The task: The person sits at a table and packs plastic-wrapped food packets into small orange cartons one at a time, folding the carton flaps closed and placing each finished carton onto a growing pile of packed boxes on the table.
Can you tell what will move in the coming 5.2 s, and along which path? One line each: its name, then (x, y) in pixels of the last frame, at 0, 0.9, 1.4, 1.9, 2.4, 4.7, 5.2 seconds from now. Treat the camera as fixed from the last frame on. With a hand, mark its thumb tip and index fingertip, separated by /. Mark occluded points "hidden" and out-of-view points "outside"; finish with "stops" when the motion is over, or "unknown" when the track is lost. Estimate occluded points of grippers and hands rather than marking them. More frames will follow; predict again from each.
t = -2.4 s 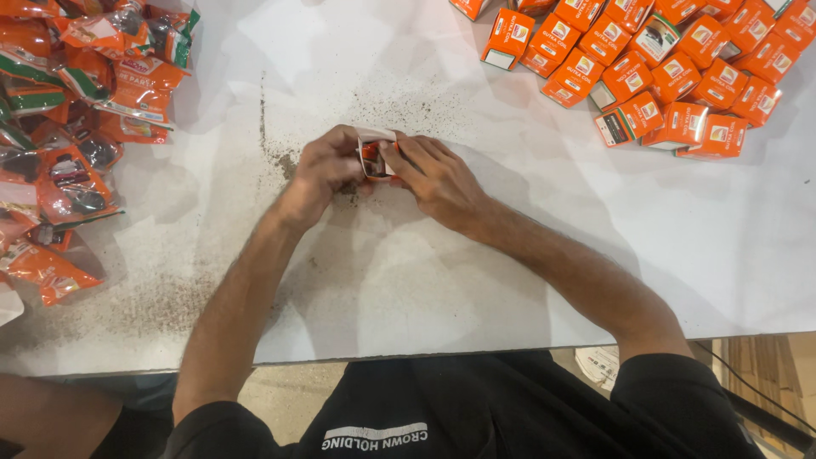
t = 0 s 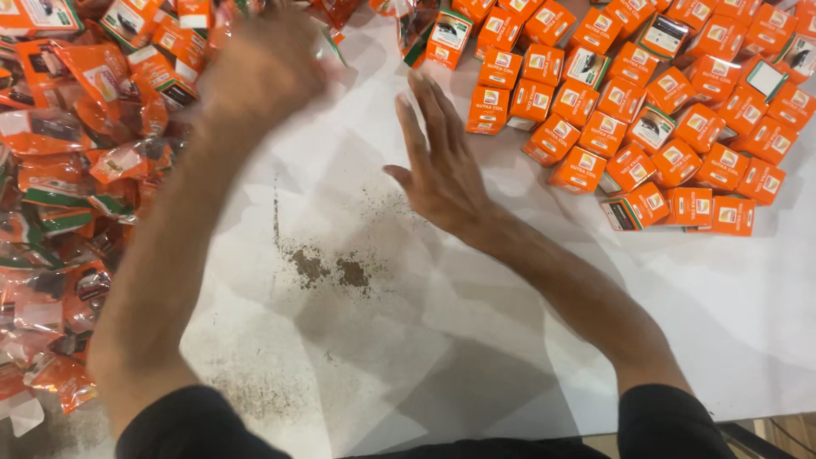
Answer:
small orange carton: hidden (436, 254) (428, 254) (405, 248) (408, 248) (484, 142) (483, 146)
orange plastic packet: hidden hidden hidden hidden hidden (313, 214) (330, 251)
right hand: (385, 172)/(404, 103) (423, 294)/(423, 252) (423, 301)/(422, 258) (425, 296)/(419, 269) (428, 291)/(435, 282) (414, 213)/(415, 169) (420, 212)/(422, 169)

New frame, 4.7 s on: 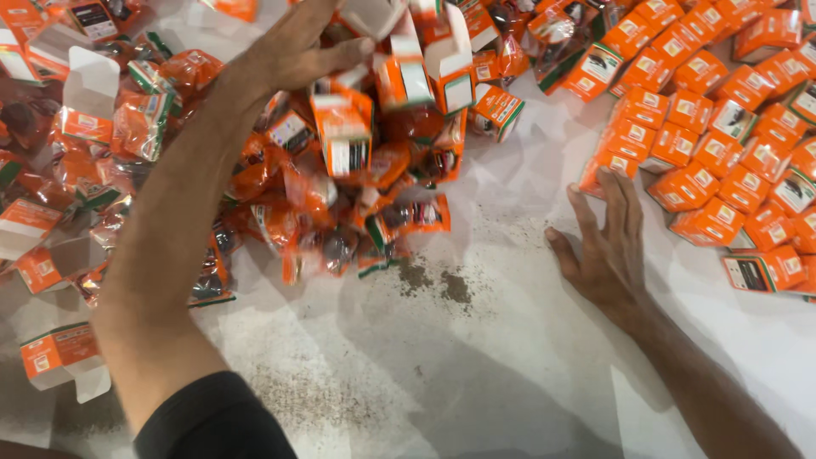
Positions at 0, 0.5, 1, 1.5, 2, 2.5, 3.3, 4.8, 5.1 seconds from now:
small orange carton: hidden (448, 105) (448, 105) (482, 224) (508, 298) (510, 294) (494, 295) hidden hidden
orange plastic packet: (411, 217) (421, 258) (421, 258) (445, 239) (508, 362) (555, 327) hidden hidden hidden
orange plastic packet: hidden hidden hidden hidden (467, 351) (467, 351) (467, 351) (428, 315) (480, 357)
right hand: (549, 233)/(572, 188) (559, 234)/(585, 188) (468, 263)/(506, 187) (568, 333)/(584, 282) (586, 387)/(599, 350) (601, 379)/(602, 343) (587, 387)/(591, 362) (567, 413)/(579, 365) (584, 418)/(602, 372)

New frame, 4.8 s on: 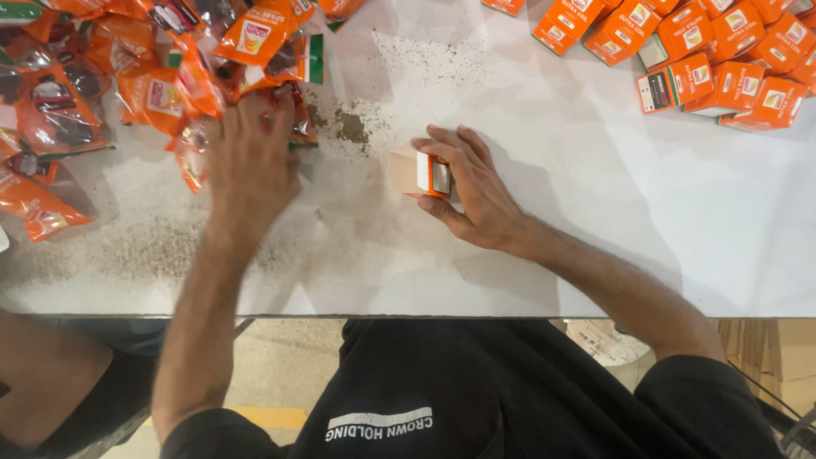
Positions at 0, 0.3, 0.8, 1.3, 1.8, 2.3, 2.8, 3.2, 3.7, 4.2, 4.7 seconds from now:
small orange carton: (430, 175) (445, 181) (444, 178) (441, 183) (439, 185) (431, 184) (427, 179) (436, 182) (435, 178) (530, 89) (525, 94)
orange plastic packet: (287, 121) (323, 144) (441, 179) (407, 179) (421, 179) (436, 185) (426, 184) hidden hidden hidden hidden
left hand: (287, 155)/(289, 115) (330, 162)/(321, 152) (444, 204)/(440, 176) (402, 200)/(390, 186) (415, 194)/(414, 175) (429, 200)/(399, 146) (407, 192)/(422, 166) (419, 188)/(435, 169) (423, 227)/(413, 202) (302, 20)/(300, 1) (277, 114)/(285, 70)
right hand: (414, 200)/(419, 147) (436, 208)/(446, 158) (448, 199)/(446, 154) (427, 205)/(462, 145) (439, 202)/(466, 148) (437, 207)/(463, 148) (438, 202)/(434, 165) (439, 200)/(446, 185) (442, 203)/(455, 181) (460, 144)/(503, 92) (425, 196)/(433, 140)

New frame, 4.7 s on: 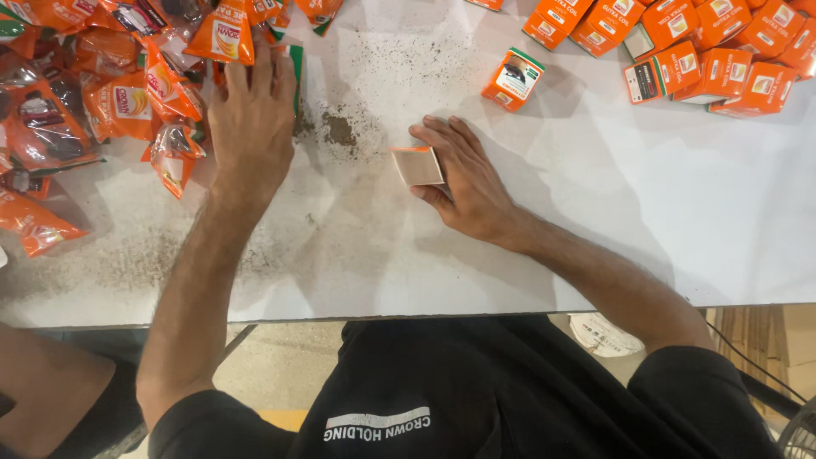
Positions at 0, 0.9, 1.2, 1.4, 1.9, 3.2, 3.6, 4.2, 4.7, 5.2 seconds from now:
small orange carton: (421, 167) (427, 160) (419, 163) (419, 161) (406, 153) (434, 132) (530, 56) stops
small orange carton: hidden hidden hidden hidden hidden hidden (170, 115) (381, 304) stops
orange plastic packet: (283, 79) (430, 158) (424, 165) (428, 166) hidden hidden hidden hidden hidden hidden
orange plastic packet: (175, 157) (175, 157) (175, 157) (175, 157) (175, 157) (175, 157) (178, 149) (184, 138) (407, 160) (416, 159)
left hand: (263, 114)/(268, 70) (426, 175)/(427, 158) (423, 161)/(421, 145) (414, 149)/(411, 146) (409, 165)/(412, 147) (371, 165)/(374, 143) outside (229, 146)/(205, 123) (401, 183)/(402, 162) (402, 154)/(395, 136)
right hand: (416, 191)/(420, 134) (429, 193)/(436, 143) (424, 195)/(438, 145) (426, 195)/(442, 141) (435, 183)/(420, 141) (433, 143)/(440, 99) (426, 149)/(449, 80) (412, 187)/(417, 139) (415, 189)/(418, 142) (415, 191)/(426, 143)

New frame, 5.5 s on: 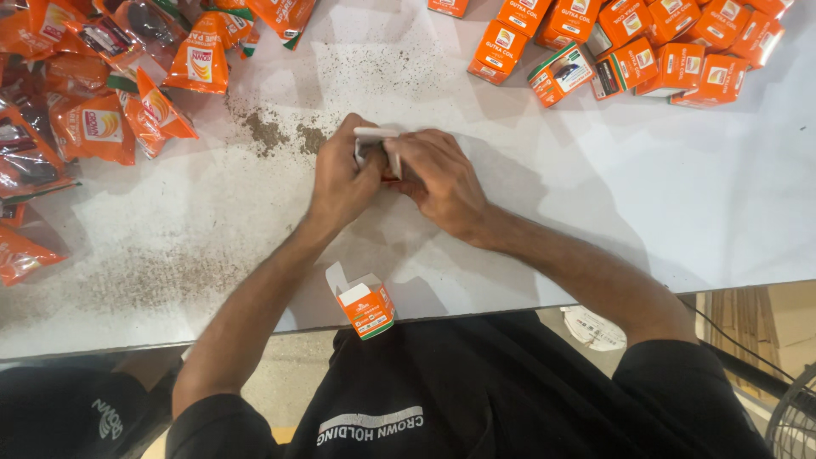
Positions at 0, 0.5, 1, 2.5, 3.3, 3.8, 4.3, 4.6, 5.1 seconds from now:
small orange carton: (379, 156) (378, 159) (386, 159) (453, 90) stops
small orange carton: (366, 307) (366, 307) (366, 307) (383, 178) (387, 179) (365, 170) (370, 174) (380, 177) (388, 146)
orange plastic packet: (154, 113) (154, 113) (154, 113) (258, 152) (381, 180) (359, 171) hidden hidden hidden
left hand: (377, 148)/(379, 137) (376, 160)/(374, 143) (386, 176)/(375, 168) (271, 176)/(283, 160) (366, 179)/(371, 162) (364, 178)/(367, 157) (363, 180)/(369, 159) (375, 199)/(369, 180) (349, 166)/(345, 141)
right hand: (394, 185)/(395, 143) (395, 180)/(394, 158) (399, 178)/(404, 149) (383, 205)/(385, 157) (385, 205)/(387, 157) (390, 199)/(376, 158) (390, 198)/(384, 179) (387, 196)/(391, 169) (388, 159)/(389, 112)

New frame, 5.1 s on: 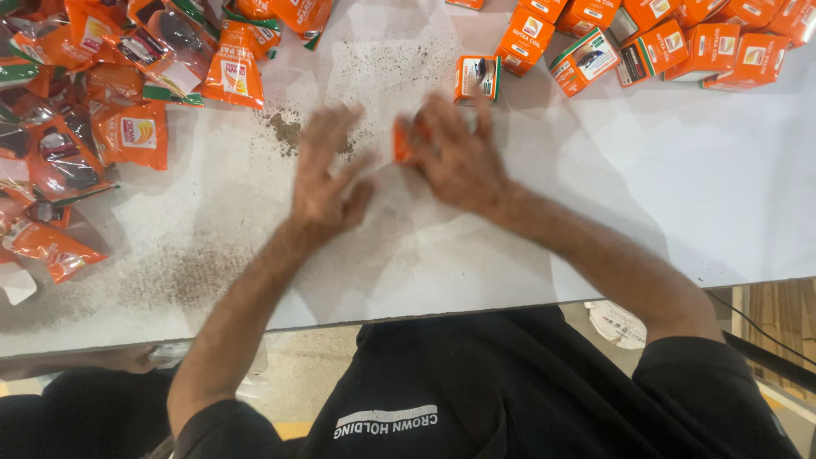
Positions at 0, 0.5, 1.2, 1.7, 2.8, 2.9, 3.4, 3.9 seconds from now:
small orange carton: (477, 79) (545, 48) (534, 60) stops
small orange carton: (411, 139) (497, 20) (507, 25) stops
orange plastic packet: hidden hidden (352, 73) (426, 135) hidden hidden hidden hidden
left hand: (373, 160)/(370, 135) outside (353, 104)/(363, 74) (414, 144)/(416, 126) (409, 134)/(418, 112) (423, 157)/(423, 130) (422, 172)/(412, 154) (429, 7)/outside
right hand: (411, 153)/(412, 105) (447, 102)/(493, 15) (429, 162)/(443, 108) (428, 165)/(438, 114) (431, 160)/(440, 134) (434, 159)/(447, 125) (434, 157)/(438, 111) (465, 85)/(482, 38)

